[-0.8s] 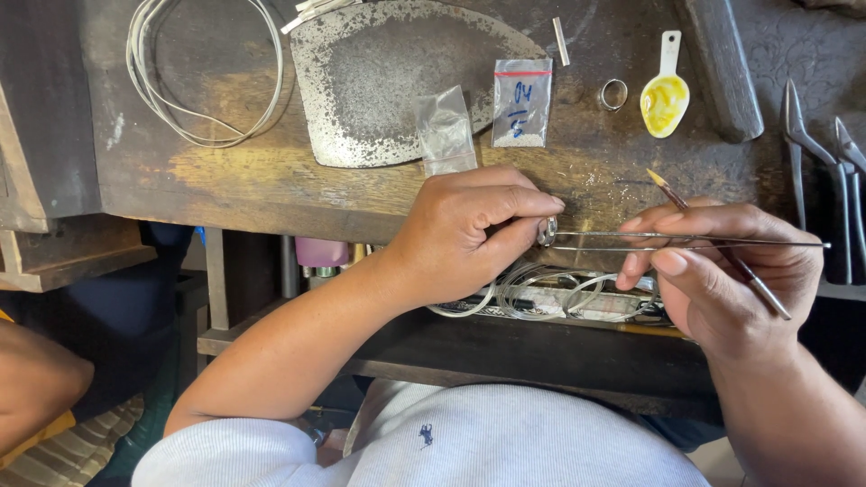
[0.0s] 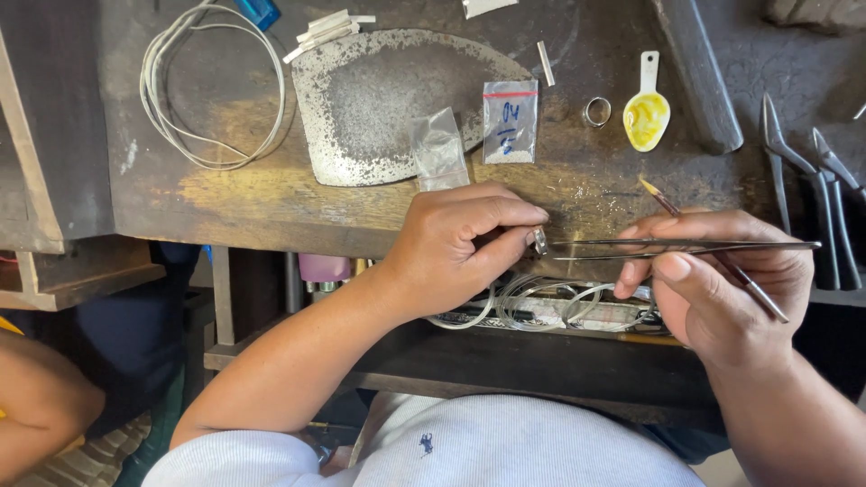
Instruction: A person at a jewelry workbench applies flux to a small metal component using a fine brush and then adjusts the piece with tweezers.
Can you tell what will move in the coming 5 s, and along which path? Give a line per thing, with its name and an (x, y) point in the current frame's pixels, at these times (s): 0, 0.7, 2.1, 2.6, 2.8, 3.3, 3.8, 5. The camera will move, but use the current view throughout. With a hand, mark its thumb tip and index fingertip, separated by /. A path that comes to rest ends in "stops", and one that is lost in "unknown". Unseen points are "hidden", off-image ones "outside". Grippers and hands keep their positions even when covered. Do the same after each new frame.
small silver ring with setting: (539, 241) (552, 223) (550, 217) (537, 217) (526, 197) (523, 187) (514, 176) (552, 224)
long dark metal tweezers: (683, 248) (681, 242) (706, 236) (704, 241) (703, 243) (690, 240) (679, 233) (631, 242)
fine flux brush: (713, 249) (713, 243) (727, 242) (729, 252) (730, 254) (718, 256) (711, 246) (635, 259)
left hand: (528, 225)/(543, 219) (537, 231)/(539, 225) (546, 237)/(537, 238) (529, 235)/(528, 226) (515, 220)/(515, 203) (511, 207)/(512, 193) (506, 206)/(504, 188) (542, 243)/(542, 220)
right hand: (668, 267)/(655, 234) (665, 263)/(656, 232) (685, 253)/(667, 219) (690, 254)/(671, 224) (689, 253)/(672, 227) (678, 243)/(657, 227) (674, 237)/(651, 222) (566, 252)/(568, 223)

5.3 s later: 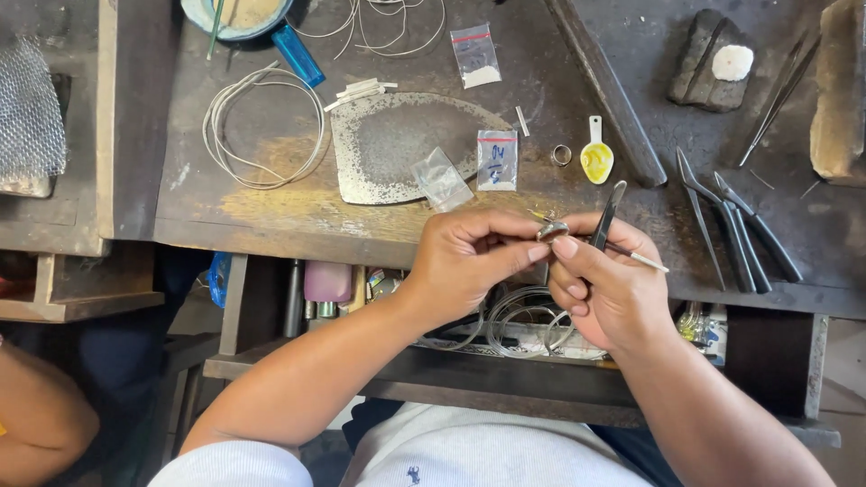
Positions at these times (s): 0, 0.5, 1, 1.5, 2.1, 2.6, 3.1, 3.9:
small silver ring with setting: (552, 230) (555, 236) (523, 212) (514, 206) stops
long dark metal tweezers: (601, 233) (602, 231) (693, 214) (643, 245) (649, 217) (643, 220) (643, 222) (633, 224)
fine flux brush: (601, 242) (601, 242) (709, 223) (663, 248) (666, 226) (661, 227) (661, 229) (647, 227)
left hand: (544, 252)/(539, 227) (553, 254)/(545, 233) (514, 219)/(516, 207) (502, 214)/(508, 201) (500, 212)/(506, 200) (506, 213)/(510, 202) (514, 214)/(509, 209) (521, 217)/(513, 224)
right hand: (561, 243)/(558, 225) (566, 245)/(556, 228) (701, 203)/(654, 195) (610, 249)/(614, 231) (628, 223)/(620, 214) (620, 224)/(616, 213) (619, 228)/(615, 214) (621, 243)/(612, 215)

